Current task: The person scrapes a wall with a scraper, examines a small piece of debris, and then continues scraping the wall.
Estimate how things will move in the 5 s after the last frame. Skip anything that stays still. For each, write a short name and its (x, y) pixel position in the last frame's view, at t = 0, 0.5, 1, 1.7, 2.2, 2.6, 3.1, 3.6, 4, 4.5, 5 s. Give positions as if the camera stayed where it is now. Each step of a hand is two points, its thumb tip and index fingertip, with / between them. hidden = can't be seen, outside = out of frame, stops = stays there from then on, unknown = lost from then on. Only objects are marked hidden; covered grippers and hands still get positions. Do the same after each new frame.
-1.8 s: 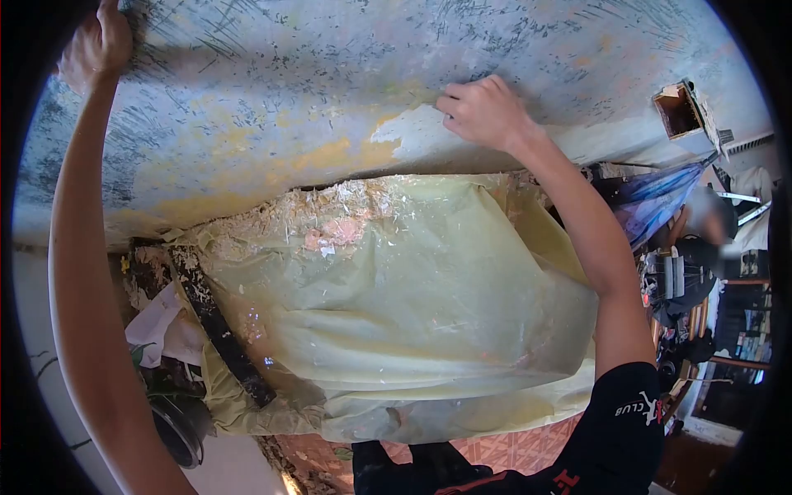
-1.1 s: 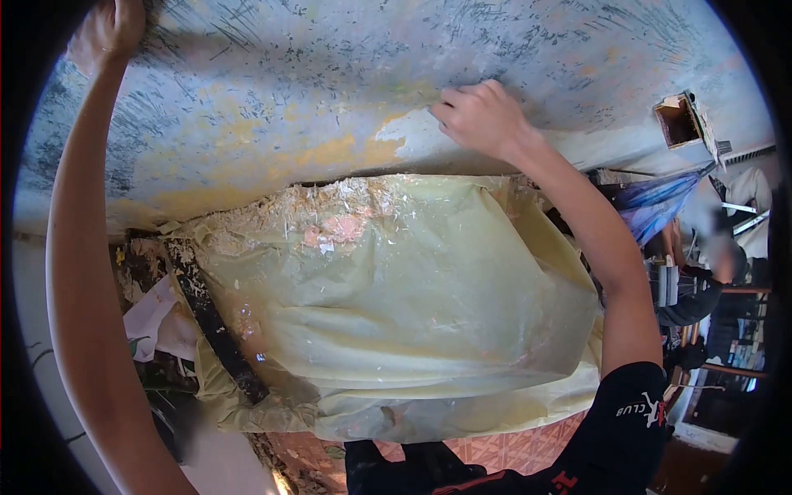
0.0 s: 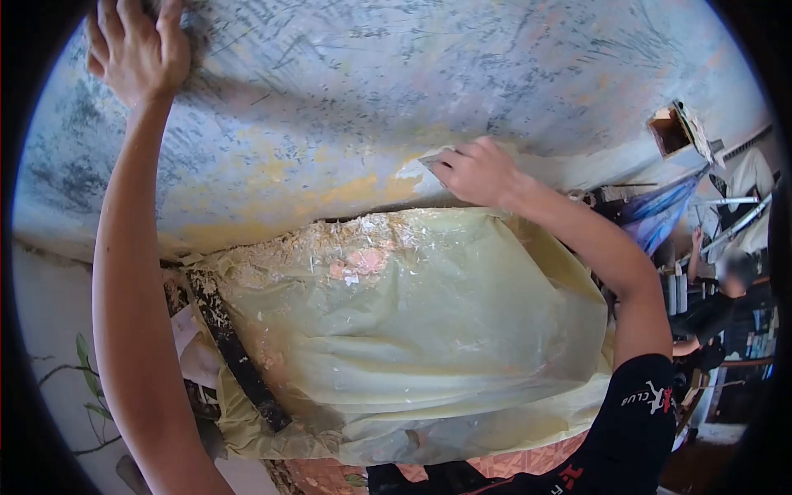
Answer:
flat paint-stained metal scraper: (434, 162) (440, 158) (472, 218) outside outside hidden hidden hidden hidden hidden hidden
right hand: (452, 165)/(451, 163) (447, 165)/(448, 165) (496, 232)/(500, 229) outside outside unknown

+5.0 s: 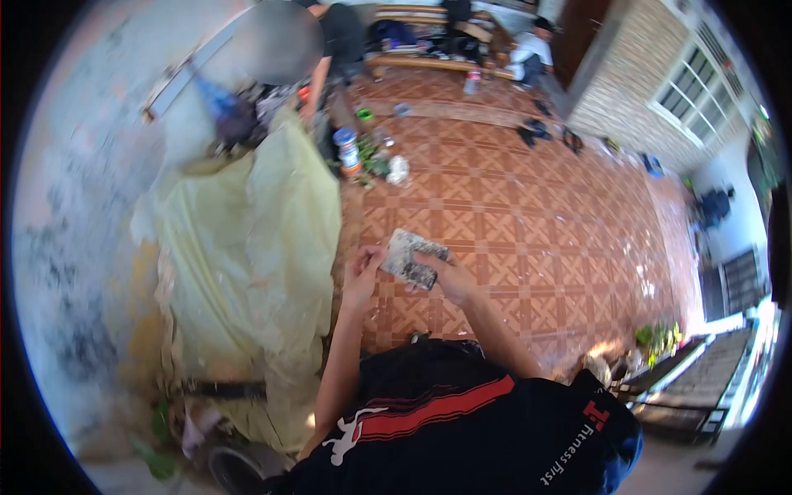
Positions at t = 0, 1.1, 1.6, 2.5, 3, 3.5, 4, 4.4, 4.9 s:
flat paint-stained metal scraper: (415, 259) (201, 292) (196, 239) (210, 179) (228, 189) (245, 272) (272, 295) (335, 234) (338, 238)
left hand: (381, 251)/(384, 252) (193, 304)/(191, 300) (187, 272)/(191, 275) (201, 246)/(208, 248) (206, 235)/(209, 235) (243, 304)/(255, 307) (292, 352)/(302, 344) (346, 297)/(349, 291) (362, 290)/(371, 293)
right hand: (418, 256)/(407, 255) (193, 291)/(194, 294) (195, 235)/(196, 241) (209, 174)/(210, 182) (227, 184)/(227, 194) (240, 267)/(245, 278) (266, 289)/(273, 299) (332, 227)/(336, 239) (333, 232)/(340, 244)

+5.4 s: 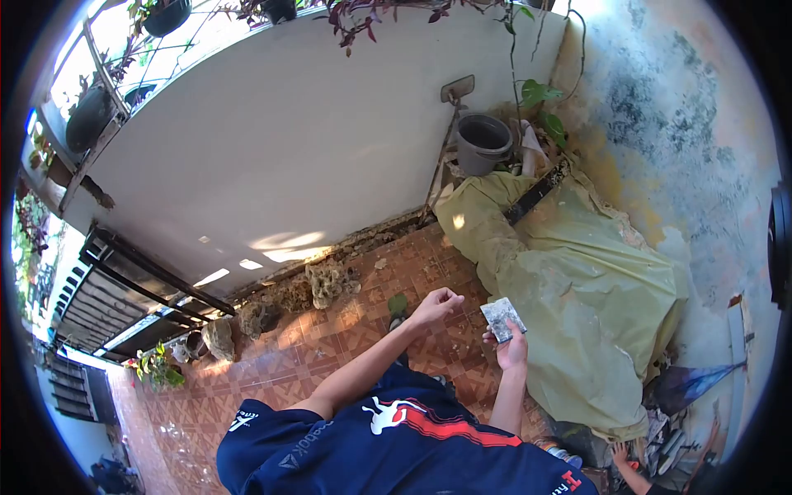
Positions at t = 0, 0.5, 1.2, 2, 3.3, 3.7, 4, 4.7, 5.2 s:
flat paint-stained metal scraper: (502, 319) (466, 244) (414, 216) (406, 214) (419, 216) (416, 215) (416, 214) (414, 211) (337, 199)
left hand: (462, 297)/(456, 304) (423, 228)/(424, 234) (405, 216)/(403, 220) (397, 214)/(396, 219) (410, 213)/(408, 218) (407, 211)/(404, 216) (407, 209)/(404, 214) (404, 208)/(402, 213) (330, 204)/(331, 211)
right hand: (510, 319)/(498, 318) (471, 244)/(461, 245) (416, 213)/(410, 216) (406, 210)/(401, 213) (420, 213)/(415, 215) (418, 213)/(413, 214) (417, 210)/(412, 213) (415, 207)/(409, 209) (333, 194)/(329, 199)

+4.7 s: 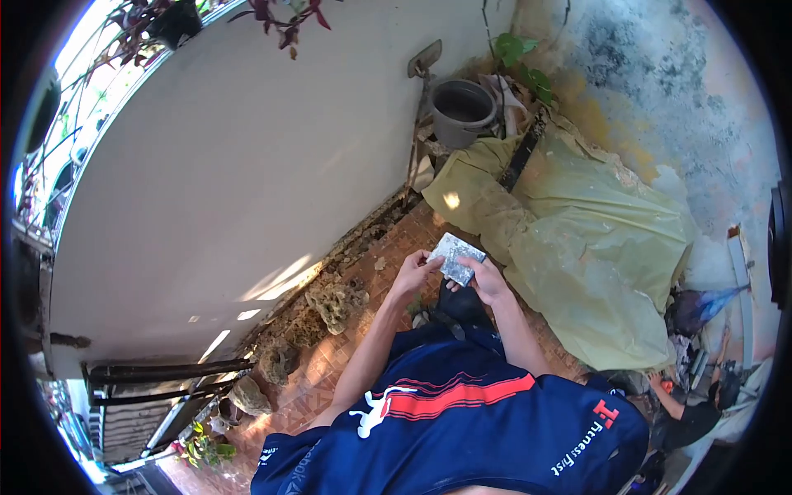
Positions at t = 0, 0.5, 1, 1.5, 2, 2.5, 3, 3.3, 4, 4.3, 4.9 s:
flat paint-stained metal scraper: (457, 259) (355, 271) (324, 323) (345, 306) (411, 236) (572, 178) (609, 184) (603, 178) (583, 164) (581, 190) (586, 231)
left hand: (443, 257)/(438, 261) (346, 277)/(348, 281) (316, 335)/(322, 336) (337, 314)/(342, 317) (398, 245)/(401, 252) (558, 172)/(559, 180) (597, 172)/(593, 175) (592, 165)/(588, 167) (570, 156)/(567, 158) (571, 183)/(565, 186) (565, 231)/(561, 232)
right hand: (460, 258)/(451, 258) (353, 274)/(346, 277) (323, 327)/(321, 330) (343, 310)/(339, 312) (412, 233)/(403, 230) (574, 175)/(569, 172) (612, 180)/(608, 179) (606, 174)/(602, 174) (583, 164)/(577, 164) (584, 189)/(576, 188) (588, 232)/(580, 229)

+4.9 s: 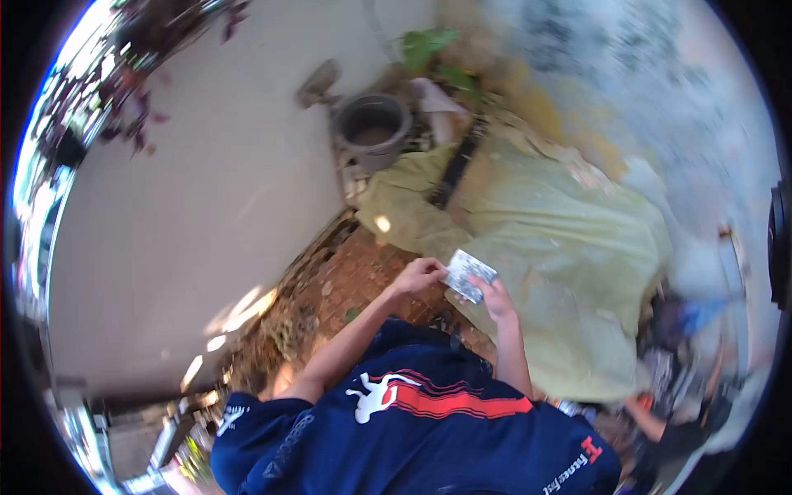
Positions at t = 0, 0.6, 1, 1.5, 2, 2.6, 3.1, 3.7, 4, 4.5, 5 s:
flat paint-stained metal scraper: (469, 275) (428, 388) (437, 431) outside outside (453, 445) (494, 408) (537, 404) (540, 368) (526, 308) (554, 310)
left hand: (445, 274)/(444, 274) (409, 355)/(412, 350) (245, 244)/(253, 240) (418, 346)/(413, 323) (427, 336)/(431, 326) (269, 235)/(266, 231) (480, 377)/(483, 366) (526, 388)/(522, 387) (534, 355)/(529, 356) (523, 291)/(518, 295) (512, 245)/(514, 253)
right hand: (470, 277)/(462, 273) (427, 389)/(421, 382) (435, 433)/(432, 425) outside outside (448, 448)/(451, 452) (490, 416)/(492, 414) (540, 407)/(539, 395) (543, 372)/(542, 361) (529, 308)/(532, 303) (559, 313)/(559, 306)

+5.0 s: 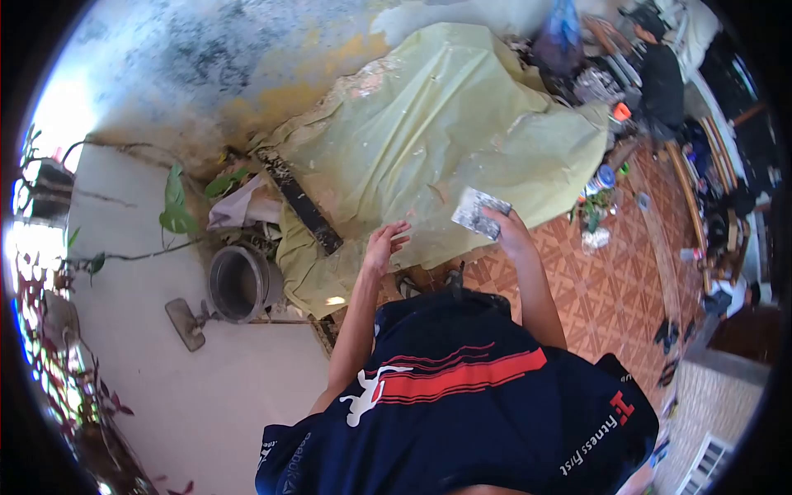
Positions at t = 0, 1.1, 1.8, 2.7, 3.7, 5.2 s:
flat paint-stained metal scraper: (480, 213) (486, 227) (476, 222) (429, 143) (375, 13) hidden
left hand: (394, 225)/(404, 223) (283, 251)/(282, 242) (273, 225)/(272, 219) outside outside outside
right hand: (485, 211)/(479, 204) (489, 223)/(480, 218) (478, 216)/(470, 213) (429, 140)/(424, 135) (370, 13)/(376, 11) outside/(397, 1)

